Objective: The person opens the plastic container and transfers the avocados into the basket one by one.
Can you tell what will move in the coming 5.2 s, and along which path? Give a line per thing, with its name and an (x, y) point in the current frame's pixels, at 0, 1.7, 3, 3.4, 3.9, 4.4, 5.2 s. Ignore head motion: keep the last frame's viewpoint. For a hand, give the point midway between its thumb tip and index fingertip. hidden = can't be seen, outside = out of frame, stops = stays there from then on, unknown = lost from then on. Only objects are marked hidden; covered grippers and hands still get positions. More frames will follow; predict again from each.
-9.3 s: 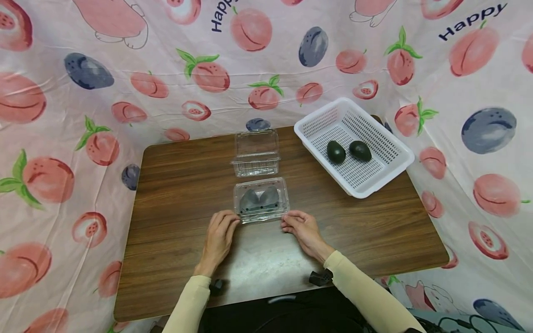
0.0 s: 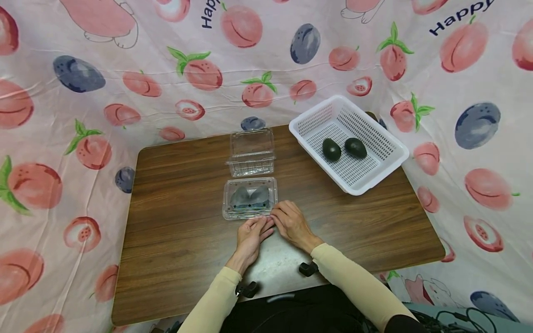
left hand: (258, 216) (260, 218) (231, 228) (218, 220) (217, 216) (221, 218) (224, 220)

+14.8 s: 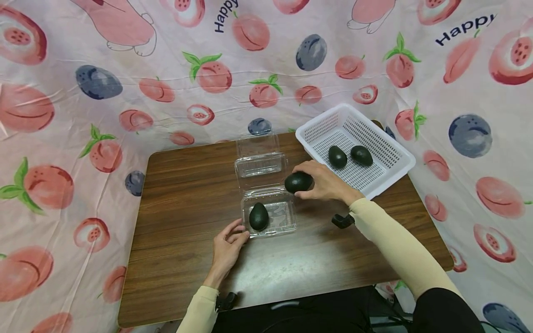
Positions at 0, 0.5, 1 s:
dark green avocado: (299, 182) (316, 167) (330, 156)
right hand: (285, 184) (302, 169) (316, 158)

